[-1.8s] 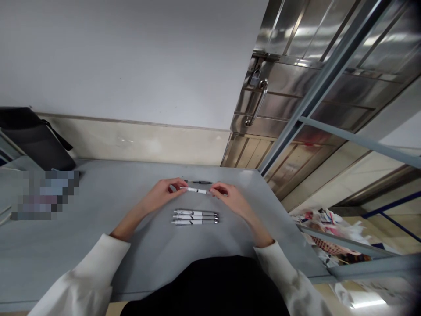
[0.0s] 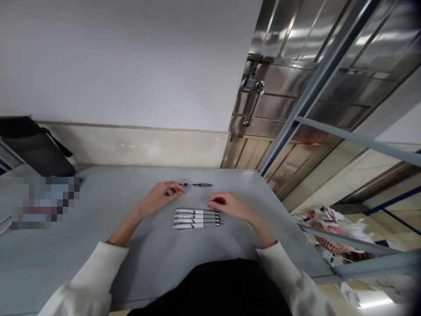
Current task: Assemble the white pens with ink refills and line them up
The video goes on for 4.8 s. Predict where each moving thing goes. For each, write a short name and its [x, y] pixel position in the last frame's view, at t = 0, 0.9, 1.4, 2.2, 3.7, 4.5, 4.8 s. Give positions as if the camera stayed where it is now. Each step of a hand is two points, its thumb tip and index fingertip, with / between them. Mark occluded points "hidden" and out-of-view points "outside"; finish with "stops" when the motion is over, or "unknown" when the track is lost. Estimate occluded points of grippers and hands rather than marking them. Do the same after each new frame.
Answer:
black pen grip tip: [205, 185] [207, 183] [205, 186] [205, 182] [210, 183] [211, 183] [215, 181]
left hand: [182, 191]/[185, 194] [198, 183]/[199, 185] [193, 187]/[197, 190] [191, 184]/[194, 187] [195, 187]/[198, 184] [192, 185]/[198, 184] [188, 184]/[199, 181]
right hand: [209, 204]/[210, 210] [204, 186]/[201, 185] [211, 187]/[204, 192] [203, 183]/[199, 184] [203, 186]/[202, 185] [205, 185]/[203, 182] [210, 180]/[207, 181]

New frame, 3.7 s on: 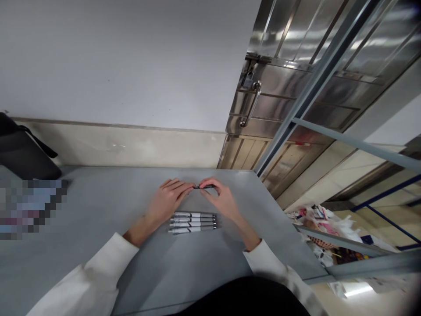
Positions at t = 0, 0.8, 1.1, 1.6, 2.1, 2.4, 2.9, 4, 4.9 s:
black and clear pen: [195, 187] [194, 186] [188, 184] [184, 182] [186, 184] [186, 185] [169, 176] [176, 184] [177, 185]
black ink refill: hidden hidden [197, 184] [196, 182] [197, 184] [199, 186] [202, 174] [206, 173] [206, 172]
black pen grip tip: [208, 186] [209, 186] [213, 183] [215, 181] [211, 188] [214, 185] [218, 181] [226, 180] [227, 180]
left hand: [192, 190]/[195, 187] [189, 188]/[195, 187] [185, 187]/[196, 184] [184, 185]/[191, 183] [188, 187]/[196, 185] [190, 189]/[200, 186] [176, 177]/[180, 174] [181, 184]/[182, 182] [181, 183]/[185, 184]
right hand: [201, 189]/[200, 187] [203, 187]/[200, 185] [207, 183]/[204, 183] [217, 178]/[213, 179] [205, 184]/[203, 190] [207, 182]/[207, 195] [215, 177]/[212, 180] [218, 176]/[216, 175] [219, 175]/[217, 174]

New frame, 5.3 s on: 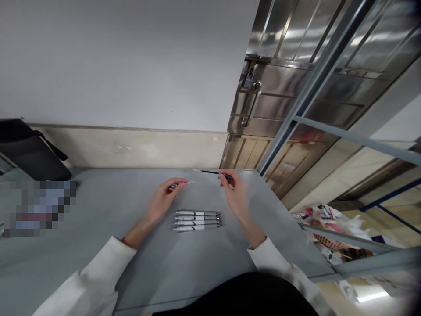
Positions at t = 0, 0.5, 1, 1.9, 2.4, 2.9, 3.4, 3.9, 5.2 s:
black ink refill: [209, 172] [208, 171] [208, 171] [212, 171] [210, 179] [208, 181] [199, 185] [194, 180] [194, 180]
black pen grip tip: [229, 179] [228, 179] [229, 179] [225, 185] [224, 189] [223, 189] [218, 188] [215, 180] [216, 179]
right hand: [221, 174]/[219, 174] [221, 174]/[219, 174] [221, 173]/[218, 174] [228, 170]/[222, 185] [227, 171]/[223, 190] [224, 172]/[221, 191] [210, 182]/[209, 191] [219, 176]/[214, 179] [222, 173]/[217, 179]

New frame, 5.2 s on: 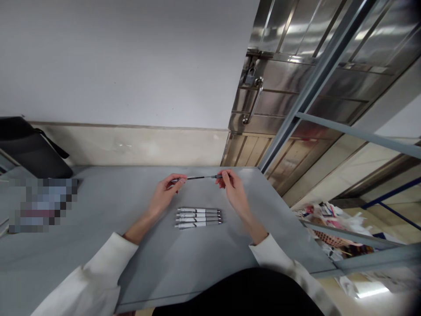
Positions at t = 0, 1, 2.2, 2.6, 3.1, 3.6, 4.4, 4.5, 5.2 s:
black and clear pen: [183, 179] [186, 181] [196, 186] stops
black pen grip tip: [217, 176] [213, 179] [208, 187] stops
left hand: [185, 179]/[187, 179] [187, 181]/[189, 181] [194, 187]/[195, 186] [193, 187]/[194, 185] [193, 187]/[194, 185] [194, 187]/[195, 185] [194, 187]/[195, 185] [194, 188]/[195, 186] [194, 183]/[196, 184]
right hand: [223, 170]/[218, 176] [216, 174]/[214, 177] [211, 179]/[206, 185] [211, 180]/[206, 183] [211, 182]/[207, 181] [210, 181]/[207, 180] [210, 182]/[206, 181] [210, 181]/[206, 182] [209, 180]/[202, 184]

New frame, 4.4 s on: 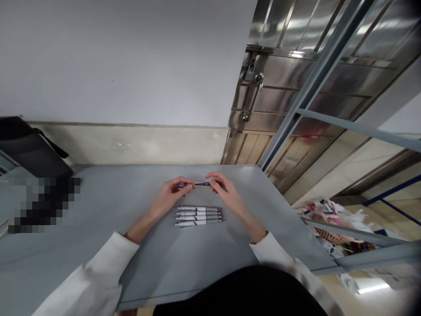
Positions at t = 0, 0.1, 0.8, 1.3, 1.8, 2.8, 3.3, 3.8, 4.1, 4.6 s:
black and clear pen: [195, 184] [195, 184] [196, 183] [201, 181] [213, 179] [226, 182] [227, 182] [227, 182] [226, 181] [200, 187]
black pen grip tip: [207, 184] [207, 184] [208, 186] [206, 185] [204, 185] [217, 189] [217, 189] [217, 189] [218, 190] [213, 195]
left hand: [194, 186]/[195, 184] [194, 186]/[195, 184] [194, 181]/[195, 182] [201, 184]/[199, 195] [193, 177]/[200, 187] [186, 177]/[192, 186] [186, 178]/[192, 187] [187, 180]/[193, 188] [188, 180]/[194, 189] [200, 190]/[200, 183]
right hand: [210, 180]/[206, 180] [210, 179]/[206, 180] [209, 178]/[202, 183] [202, 182]/[198, 184] [227, 165]/[222, 169] [241, 165]/[242, 174] [242, 165]/[242, 174] [242, 166]/[242, 173] [240, 165]/[235, 166] [203, 187]/[204, 187]

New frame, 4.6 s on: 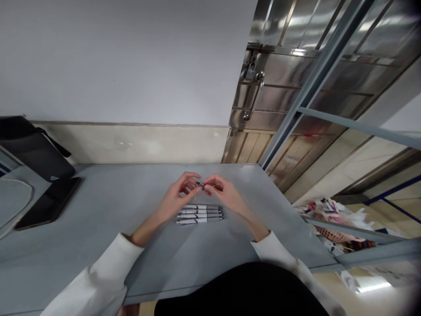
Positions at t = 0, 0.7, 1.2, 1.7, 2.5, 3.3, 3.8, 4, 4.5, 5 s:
white pen: [201, 207] [201, 207] [201, 207] [201, 207] [200, 200] [198, 183] stops
white pen: [200, 211] [200, 211] [200, 211] [200, 211] [200, 204] [198, 187] stops
white pen: [200, 215] [200, 215] [200, 215] [200, 215] [200, 208] [198, 190] stops
white pen: [200, 220] [200, 220] [200, 220] [200, 220] [200, 212] [199, 193] stops
black and clear pen: [201, 185] [198, 201] [198, 203] [201, 204] [199, 196] [198, 180] stops
black pen grip tip: [214, 194] [209, 201] [210, 203] [212, 205] [210, 196] [208, 181] stops
left hand: [201, 188]/[201, 181] [189, 200]/[189, 203] [189, 202]/[188, 204] [187, 190]/[190, 187] [180, 188]/[185, 183] [181, 173]/[186, 170] [177, 172]/[182, 171] [174, 178]/[180, 180] [175, 181]/[179, 187] [175, 181]/[180, 187]
right hand: [204, 186]/[205, 186] [205, 201]/[205, 203] [204, 199]/[206, 204] [211, 189]/[209, 193] [214, 187]/[208, 181] [211, 175]/[207, 170] [220, 174]/[215, 170] [224, 175]/[218, 176] [223, 178]/[219, 180] [223, 178]/[219, 180]

